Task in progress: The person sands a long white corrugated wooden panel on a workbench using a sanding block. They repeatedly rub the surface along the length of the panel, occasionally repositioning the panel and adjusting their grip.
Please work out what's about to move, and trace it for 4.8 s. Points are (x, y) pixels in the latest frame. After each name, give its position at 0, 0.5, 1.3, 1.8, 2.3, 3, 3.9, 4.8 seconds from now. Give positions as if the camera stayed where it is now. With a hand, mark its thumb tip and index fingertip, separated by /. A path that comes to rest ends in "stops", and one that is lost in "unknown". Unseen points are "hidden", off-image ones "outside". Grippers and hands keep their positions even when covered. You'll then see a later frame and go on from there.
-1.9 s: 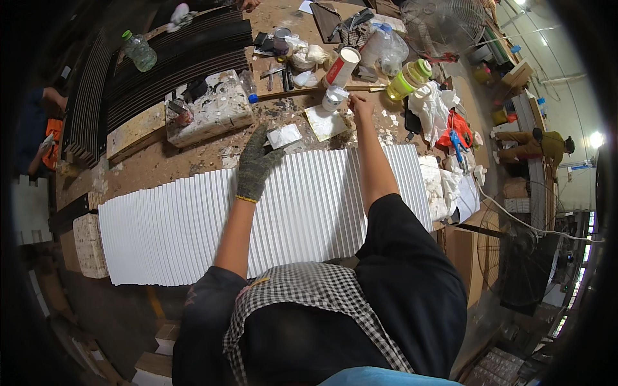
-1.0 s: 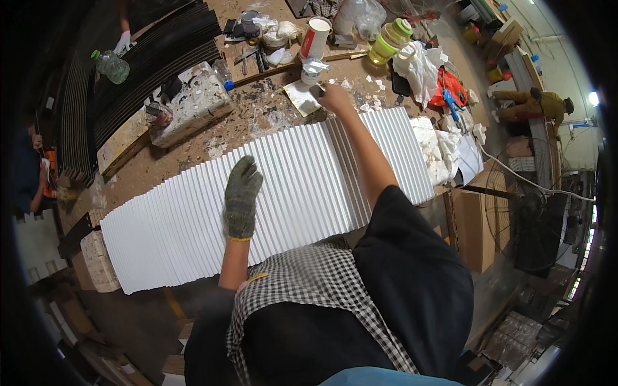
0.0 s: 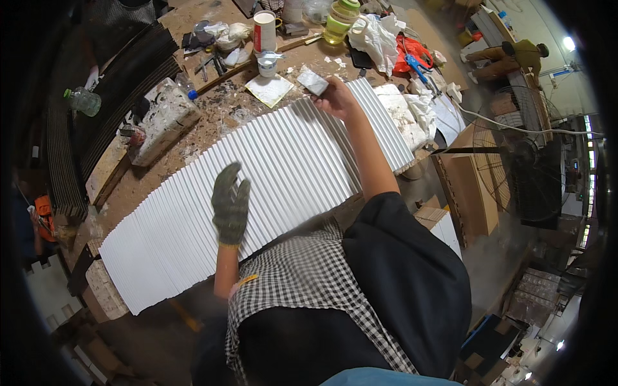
small sanding block: (312, 81) (371, 97) (404, 142) (361, 68) (420, 166) (374, 84) (392, 122) (405, 148)
left hand: (247, 182)/(237, 166) (275, 146)/(259, 129) (272, 147)/(258, 130) (272, 145)/(257, 130) (269, 146)/(255, 131) stops
right hand: (323, 77)/(306, 85) (379, 106)/(368, 89) (411, 148)/(400, 133) (368, 78)/(357, 65) (427, 175)/(420, 158) (381, 91)/(370, 79) (401, 132)/(392, 116) (412, 155)/(402, 143)

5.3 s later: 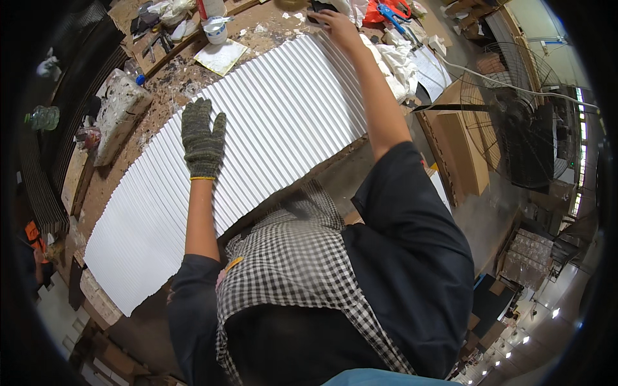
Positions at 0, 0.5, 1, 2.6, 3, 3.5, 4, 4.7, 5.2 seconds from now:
small sanding block: (315, 17) (379, 113) (317, 16) (371, 122) (297, 24) (381, 115) (319, 17) (342, 67) (295, 26)
right hand: (323, 28)/(308, 16) (390, 120)/(375, 106) (326, 24)/(311, 15) (385, 127)/(368, 116) (304, 31)/(290, 23) (390, 121)/(376, 111) (333, 24)/(313, 11) (354, 76)/(333, 64) (305, 33)/(285, 25)

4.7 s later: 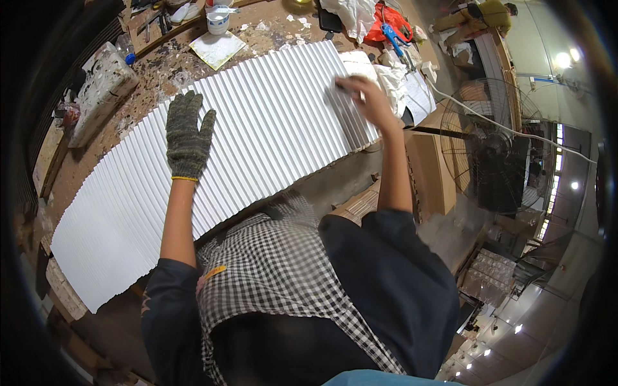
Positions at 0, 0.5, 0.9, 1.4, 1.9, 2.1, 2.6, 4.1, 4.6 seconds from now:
small sanding block: (344, 84) (306, 32) (359, 146) (314, 64) (337, 110) (355, 154) (298, 34) (348, 163) (349, 162)
right hand: (353, 95)/(336, 80) (314, 41)/(298, 29) (368, 156)/(353, 146) (326, 75)/(304, 64) (351, 118)/(329, 109) (369, 161)/(350, 149) (304, 42)/(292, 29) (360, 174)/(348, 160) (360, 175)/(347, 162)

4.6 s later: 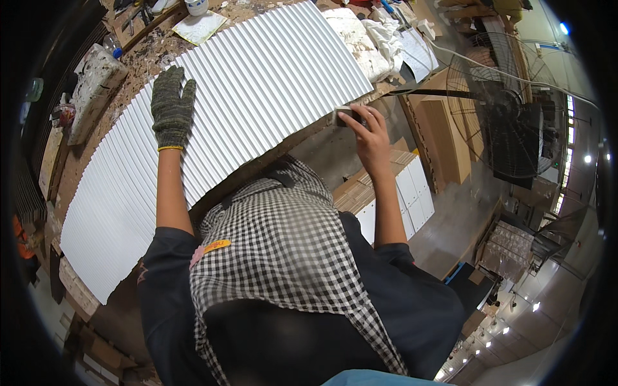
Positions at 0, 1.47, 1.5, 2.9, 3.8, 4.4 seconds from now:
small sanding block: (343, 117) (347, 68) (354, 77) (249, 14) (251, 9) (326, 116)
left hand: (191, 82)/(178, 70) (185, 84)/(175, 72) (185, 84)/(175, 72) (161, 213)/(142, 200) (158, 206)/(138, 186) (167, 239)/(154, 209)
right hand: (358, 130)/(341, 116) (360, 82)/(344, 69) (363, 89)/(347, 76) (254, 16)/(236, 8) (263, 15)/(241, 7) (339, 126)/(319, 113)

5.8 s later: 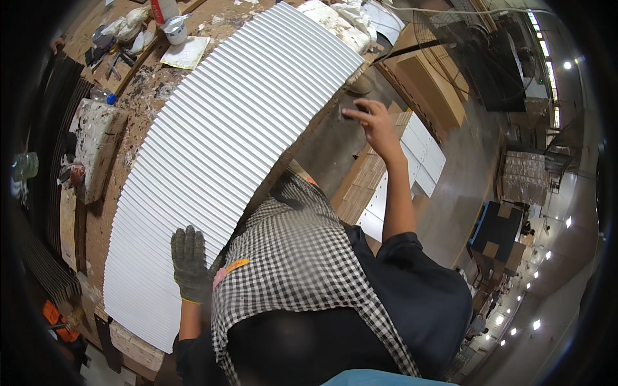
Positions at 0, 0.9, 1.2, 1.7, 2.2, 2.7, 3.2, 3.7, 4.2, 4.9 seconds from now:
small sanding block: (350, 112) (355, 107) (349, 95) (358, 107) (323, 107) (221, 32) (282, 62) (272, 51) (217, 32) (250, 63)
left hand: (214, 253)/(198, 231) (201, 238)/(194, 223) (205, 231)/(204, 214) (219, 248)/(202, 224) (215, 245)/(201, 224) (204, 245)/(198, 228) (215, 250)/(203, 230) (213, 251)/(205, 231) (202, 249)/(201, 231) (217, 254)/(202, 231)
right hand: (363, 118)/(345, 108) (352, 118)/(354, 100) (341, 103)/(345, 88) (356, 113)/(364, 103) (327, 120)/(320, 102) (222, 39)/(214, 32) (282, 77)/(272, 61) (283, 64)/(266, 52) (226, 39)/(209, 36) (260, 72)/(241, 67)

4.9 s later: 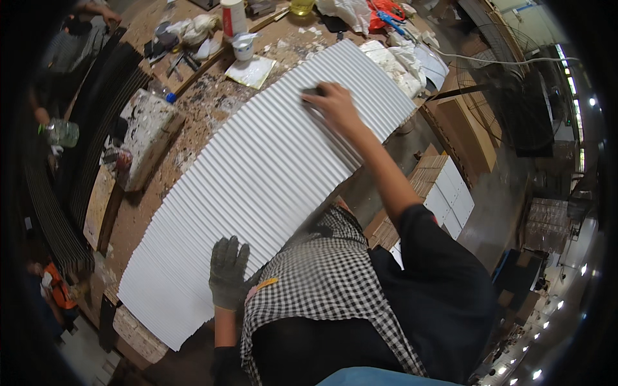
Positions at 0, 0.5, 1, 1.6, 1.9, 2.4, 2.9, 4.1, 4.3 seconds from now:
small sanding block: (312, 95) (366, 57) (348, 25) (355, 190) (347, 172) (314, 171) (327, 161) (313, 116) (270, 74)
right hand: (319, 104)/(303, 97) (376, 64)/(363, 50) (351, 38)/(346, 24) (368, 194)/(346, 181) (359, 177)/(341, 162) (331, 172)/(311, 169) (341, 163)/(317, 160) (323, 125)/(304, 120) (276, 81)/(260, 76)

